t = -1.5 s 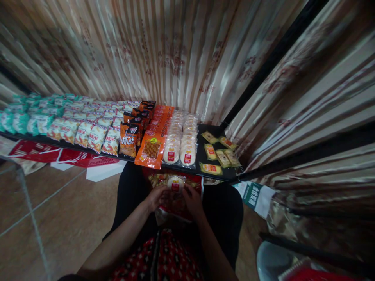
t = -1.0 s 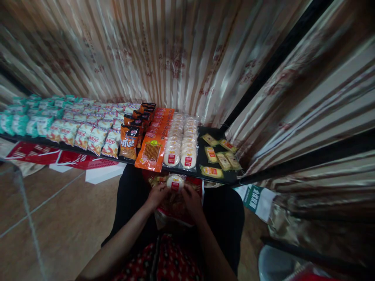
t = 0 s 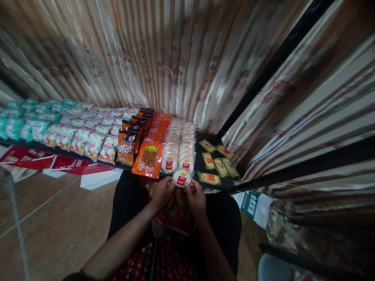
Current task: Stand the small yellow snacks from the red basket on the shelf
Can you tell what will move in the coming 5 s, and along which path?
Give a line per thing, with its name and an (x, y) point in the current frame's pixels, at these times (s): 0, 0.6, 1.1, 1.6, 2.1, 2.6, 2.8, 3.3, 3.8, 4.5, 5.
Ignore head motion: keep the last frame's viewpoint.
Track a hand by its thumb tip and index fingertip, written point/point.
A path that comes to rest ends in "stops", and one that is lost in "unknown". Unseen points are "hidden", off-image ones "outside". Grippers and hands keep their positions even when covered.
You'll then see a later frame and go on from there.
round white rice cracker packet with red label: (182, 179) (186, 173) (186, 171) (186, 165) (186, 160) (187, 158) (187, 158) (187, 157) (187, 156) (187, 159) (187, 165)
left hand: (173, 182)/(176, 182) (178, 180)/(181, 174) (184, 179)/(186, 175) (180, 179)/(183, 174) (171, 170)/(172, 161) (171, 170)/(172, 161) (171, 170)/(172, 161) (172, 170)/(172, 162) (172, 170)/(173, 161) (172, 172)/(173, 162) (174, 192)/(179, 185)
right hand: (186, 183)/(186, 179) (191, 178)/(191, 175) (192, 177)/(194, 169) (185, 170)/(184, 161) (184, 167)/(185, 159) (182, 163)/(186, 155) (182, 163)/(186, 154) (182, 161)/(186, 153) (182, 160)/(186, 152) (184, 164)/(190, 154) (179, 188)/(180, 176)

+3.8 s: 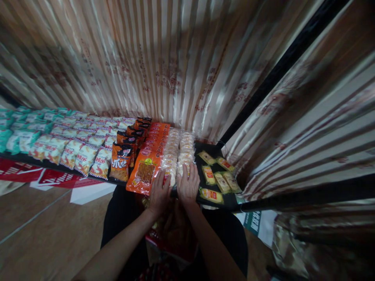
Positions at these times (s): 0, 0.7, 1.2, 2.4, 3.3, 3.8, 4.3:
round white rice cracker packet with red label: (185, 169) (185, 173) (185, 180) stops
left hand: (169, 186)/(170, 176) (169, 188)/(170, 177) (172, 213)/(177, 205) (166, 224)/(168, 218) (176, 235)/(179, 223) (177, 247)/(181, 233) (173, 252)/(179, 242)
right hand: (180, 175)/(185, 166) (183, 180)/(189, 169) (177, 208)/(178, 195) (175, 229)/(175, 219) unknown

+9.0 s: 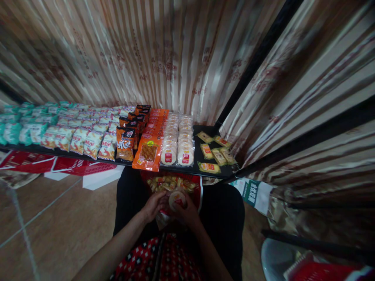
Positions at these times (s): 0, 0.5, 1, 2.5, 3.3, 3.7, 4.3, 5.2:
round white rice cracker packet with red label: (177, 201) (177, 185) (173, 171) (171, 159) (171, 156) stops
left hand: (168, 193)/(170, 195) (171, 189)/(171, 188) (164, 171)/(167, 169) (166, 164)/(165, 151) (167, 159)/(166, 147) (168, 160)/(167, 149) (171, 160)/(171, 153) (171, 160)/(169, 152)
right hand: (175, 203)/(180, 191) (176, 188)/(181, 178) (175, 173)/(179, 165) (183, 156)/(184, 147) stops

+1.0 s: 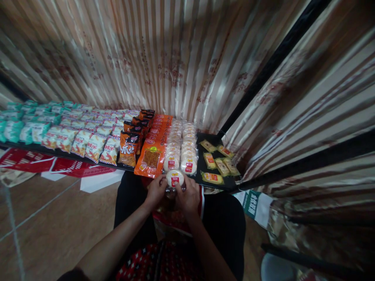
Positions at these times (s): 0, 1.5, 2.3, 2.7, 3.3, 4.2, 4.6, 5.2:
round white rice cracker packet with red label: (175, 180) (173, 166) (173, 162) (173, 161) (173, 161) (173, 161) (172, 162) (171, 163)
left hand: (167, 180)/(169, 177) (169, 172)/(168, 159) (169, 166)/(170, 155) (171, 168)/(170, 156) (173, 168)/(174, 161) (173, 168)/(172, 160) (173, 171)/(173, 163) (179, 199)/(182, 193)
right hand: (178, 182)/(182, 174) (186, 164)/(187, 155) (184, 164)/(187, 155) (184, 164)/(187, 155) (184, 164)/(186, 154) (184, 164)/(188, 155) (185, 166)/(188, 157) (182, 199)/(181, 186)

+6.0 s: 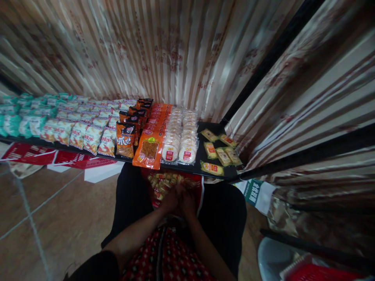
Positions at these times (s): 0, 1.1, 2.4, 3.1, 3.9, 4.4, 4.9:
round white rice cracker packet with red label: hidden hidden (179, 191) (177, 189) (175, 190) (174, 198) (173, 197)
right hand: (180, 195)/(179, 190) (179, 199)/(174, 196) (182, 192)/(183, 186) (176, 192)/(177, 185) (174, 197)/(174, 186) (168, 202)/(173, 186) (179, 200)/(175, 189)

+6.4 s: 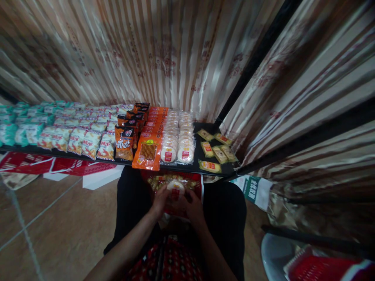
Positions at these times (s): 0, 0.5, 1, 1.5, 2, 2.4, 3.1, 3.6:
round white rice cracker packet with red label: (176, 190) (180, 180) (185, 169) (187, 161) (187, 159) (185, 159) (186, 159) (186, 156)
left hand: (172, 191)/(174, 188) (174, 181)/(174, 179) (177, 173)/(177, 166) (178, 169)/(179, 159) (178, 170)/(179, 157) (184, 170)/(184, 163) (184, 168)/(187, 160) (187, 165)/(188, 157)
right hand: (181, 195)/(181, 190) (185, 184)/(186, 179) (190, 171)/(191, 167) (193, 163)/(193, 159) (191, 164)/(195, 155) (190, 166)/(191, 158) (198, 144)/(199, 140) (196, 136)/(196, 135)

